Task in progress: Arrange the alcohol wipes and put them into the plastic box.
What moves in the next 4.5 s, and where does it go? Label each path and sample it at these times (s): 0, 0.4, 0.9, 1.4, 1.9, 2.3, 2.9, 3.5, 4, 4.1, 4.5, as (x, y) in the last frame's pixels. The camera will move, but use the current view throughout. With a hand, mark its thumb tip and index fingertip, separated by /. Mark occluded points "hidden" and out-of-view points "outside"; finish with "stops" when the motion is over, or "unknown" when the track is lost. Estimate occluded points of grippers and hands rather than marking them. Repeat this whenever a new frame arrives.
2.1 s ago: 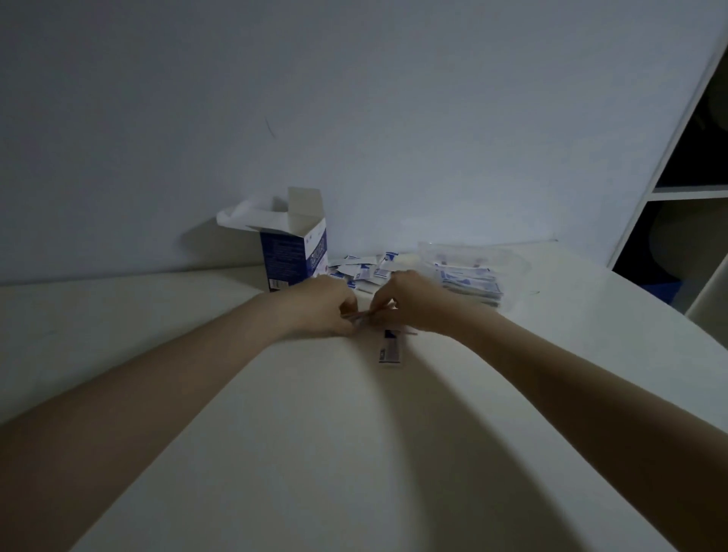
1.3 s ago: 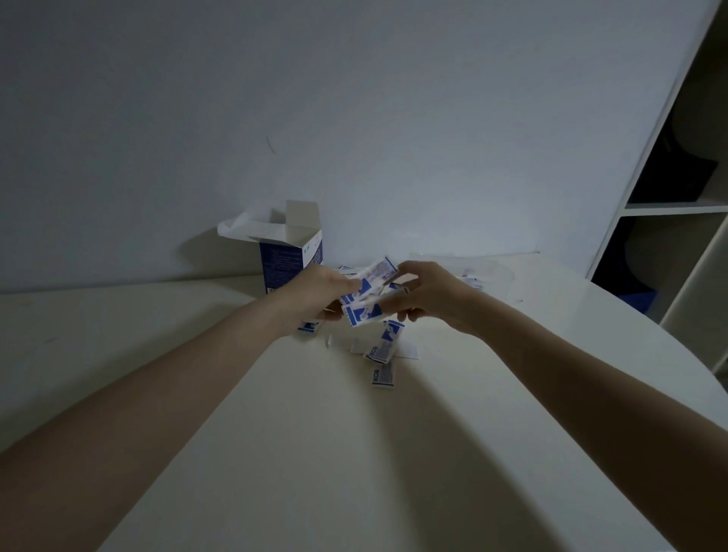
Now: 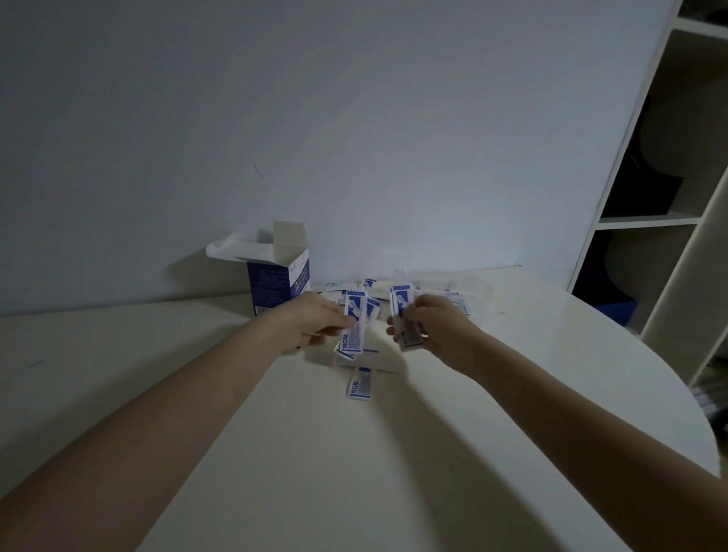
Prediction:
bunch of blue and white wipe packets: (404, 316) (358, 323) (370, 320) (405, 344) (371, 328) (390, 354) (392, 312) (407, 328) (387, 335) (389, 334) (384, 354)
left hand: (357, 325)/(350, 326) (352, 332)/(356, 316) (361, 329)/(371, 323) (349, 338)/(348, 343) (355, 344)/(351, 337) (371, 367)/(349, 360) (358, 368)/(344, 349) (347, 328)/(348, 329) (360, 345)/(353, 347) (365, 355)/(360, 351) (367, 371)/(377, 352)
right hand: (404, 310)/(398, 312) (357, 322)/(361, 321) (363, 310)/(356, 321) (409, 343)/(406, 342) (376, 319)/(374, 318) (383, 347)/(389, 351) (403, 303)/(400, 297) (399, 321)/(406, 325) (384, 328)/(402, 330) (391, 329)/(402, 335) (394, 355)/(389, 343)

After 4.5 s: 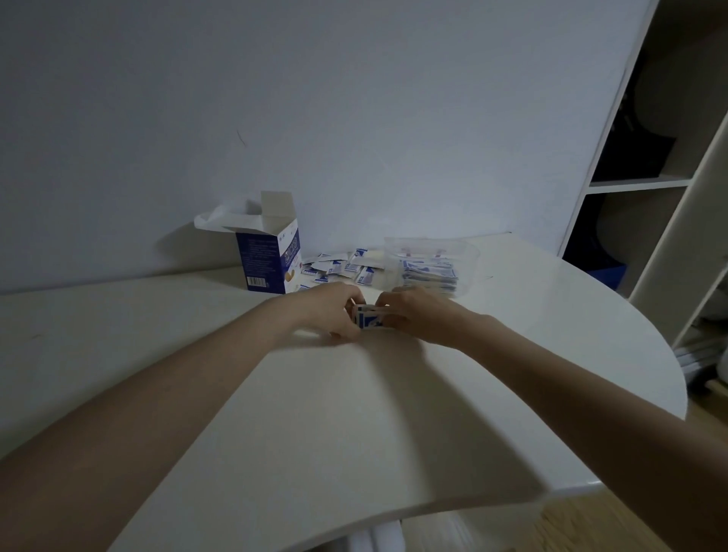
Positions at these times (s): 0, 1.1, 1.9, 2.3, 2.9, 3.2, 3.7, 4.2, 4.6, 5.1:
bunch of blue and white wipe packets: (373, 316) (409, 250) (424, 255) stops
left hand: (357, 333)/(367, 316) (378, 247)/(379, 248) (387, 237)/(395, 240) (392, 237)/(400, 243) (410, 213)/(396, 240) (414, 226)/(403, 250) (392, 191)/(378, 221) (298, 308)/(302, 295) (276, 314)/(293, 305) (266, 316)/(267, 315)
right hand: (383, 318)/(378, 307) (438, 245)/(433, 242) (457, 246)/(450, 243) (456, 245)/(454, 243) (459, 240)/(464, 247) (448, 241)/(459, 257) (442, 196)/(445, 219) (326, 278)/(319, 271) (329, 308)/(316, 302) (315, 306)/(329, 286)

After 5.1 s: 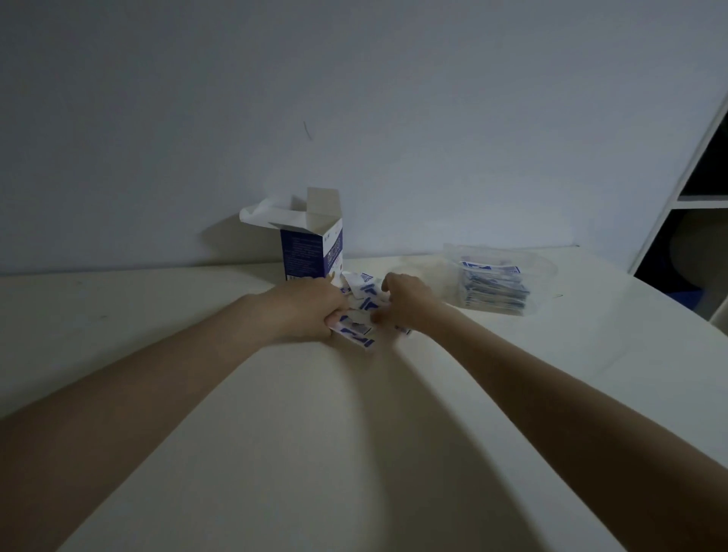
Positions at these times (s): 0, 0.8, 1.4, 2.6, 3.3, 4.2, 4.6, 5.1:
bunch of blue and white wipe packets: (387, 319) (414, 274) (392, 317) (410, 321) (428, 275) (413, 282) (430, 298) (433, 339)
left hand: (323, 319)/(326, 318) (368, 284)/(358, 280) (337, 324)/(343, 312) (404, 330)/(374, 318) (349, 283)/(356, 278) (385, 331)/(360, 325) (401, 325)/(379, 330) (396, 335)/(397, 326)
right hand: (371, 312)/(385, 291) (408, 272)/(407, 276) (411, 314)/(408, 318) (434, 317)/(424, 319) (420, 271)/(415, 278) (433, 282)/(430, 273) (435, 300)/(436, 308) (431, 350)/(432, 346)

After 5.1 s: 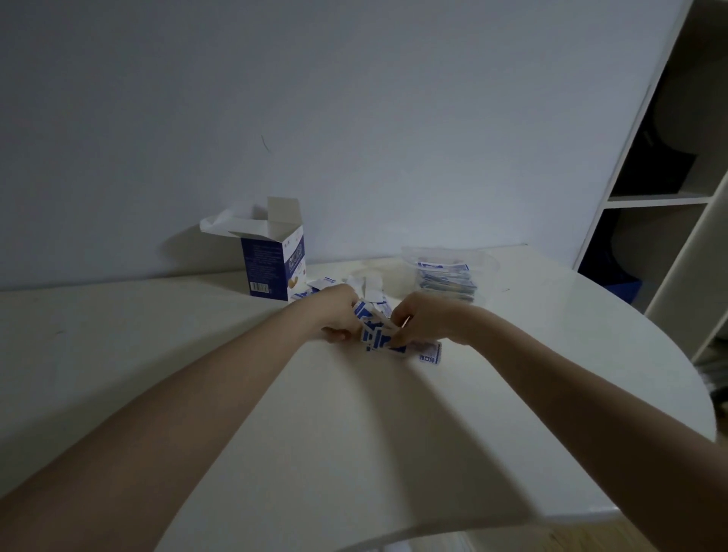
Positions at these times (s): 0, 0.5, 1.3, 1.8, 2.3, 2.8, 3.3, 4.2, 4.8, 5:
bunch of blue and white wipe packets: (389, 335) (397, 290) (368, 263) (395, 327) (404, 326) (402, 327) (403, 323) (405, 325) (420, 290) (448, 233)
left hand: (356, 334)/(356, 325) (327, 249)/(338, 255) (337, 272)/(343, 254) (375, 337)/(364, 325) (386, 326)/(384, 320) (368, 325)/(380, 313) (383, 362)/(372, 359) (384, 345)/(387, 333) (387, 290)/(387, 287) (416, 232)/(412, 225)
right hand: (387, 344)/(388, 342) (386, 291)/(377, 292) (376, 272)/(379, 264) (409, 336)/(411, 323) (421, 340)/(420, 327) (426, 323)/(428, 333) (423, 327)/(418, 326) (428, 316)/(418, 306) (436, 290)/(441, 293) (465, 228)/(465, 225)

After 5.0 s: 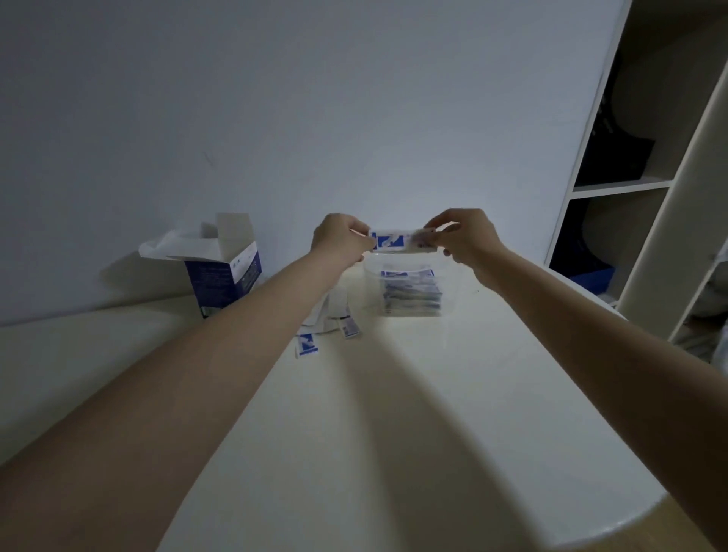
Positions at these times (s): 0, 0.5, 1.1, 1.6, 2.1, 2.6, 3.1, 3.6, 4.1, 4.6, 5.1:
bunch of blue and white wipe packets: (404, 241) (411, 275) stops
bunch of blue and white wipe packets: hidden hidden hidden hidden hidden hidden (297, 280) (312, 289) (313, 296) (314, 315) (307, 324)
blue and white wipe packet: hidden hidden hidden hidden hidden (286, 301) (272, 308) (277, 299) (298, 306) (290, 394) (290, 394)
left hand: (372, 241)/(369, 234) (371, 277)/(375, 277) (371, 243)/(374, 256) (315, 338)/(316, 332) (298, 331)/(302, 316) (283, 306)/(282, 298) (276, 308)/(275, 305) (284, 303)/(273, 287) (297, 293)/(285, 290) (288, 300)/(282, 295) (298, 319)/(301, 310)
right hand: (422, 234)/(423, 231) (437, 274)/(435, 269) (454, 252)/(443, 258) (333, 321)/(328, 315) (331, 340)/(342, 317) (341, 314)/(341, 299) (315, 282)/(309, 286) (311, 283)/(315, 277) (308, 288)/(312, 284) (302, 308)/(306, 307) (302, 329)/(297, 320)

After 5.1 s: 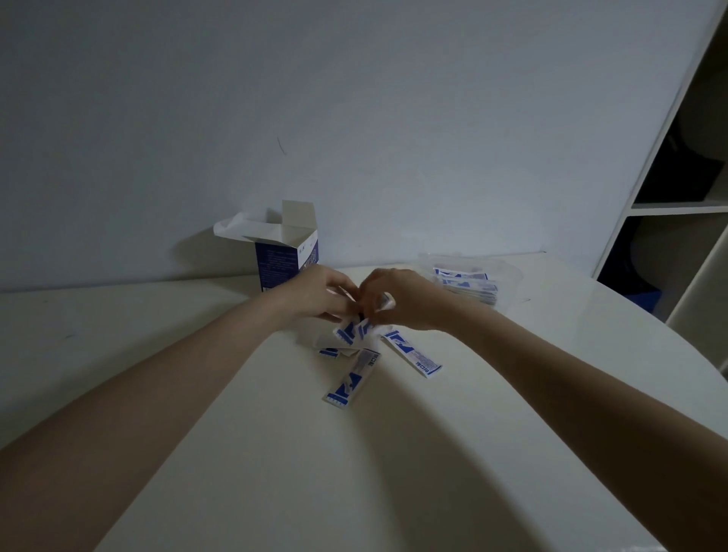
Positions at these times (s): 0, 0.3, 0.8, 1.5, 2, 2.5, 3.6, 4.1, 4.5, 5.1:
bunch of blue and white wipe packets: (370, 313) (388, 278) (383, 286) (390, 342) (392, 314) (404, 310) (439, 337) (436, 340) (470, 246) (466, 273)
blue and white wipe packet: (353, 378) (353, 378) (353, 378) (345, 389) (345, 340) hidden hidden hidden hidden hidden
left hand: (361, 307)/(364, 299) (324, 300)/(331, 287) (363, 289)/(359, 291) (362, 385)/(363, 357) (365, 334)/(360, 307) (391, 332)/(391, 306) (420, 334)/(418, 326) (401, 337)/(408, 352) (438, 240)/(428, 233) (435, 247)/(435, 254)
right hand: (365, 317)/(360, 308) (398, 272)/(394, 260) (381, 275)/(385, 273) (408, 353)/(412, 341) (395, 316)/(382, 299) (418, 303)/(413, 302) (463, 337)/(471, 350) (467, 350)/(470, 351) (497, 242)/(500, 235) (502, 266)/(499, 260)

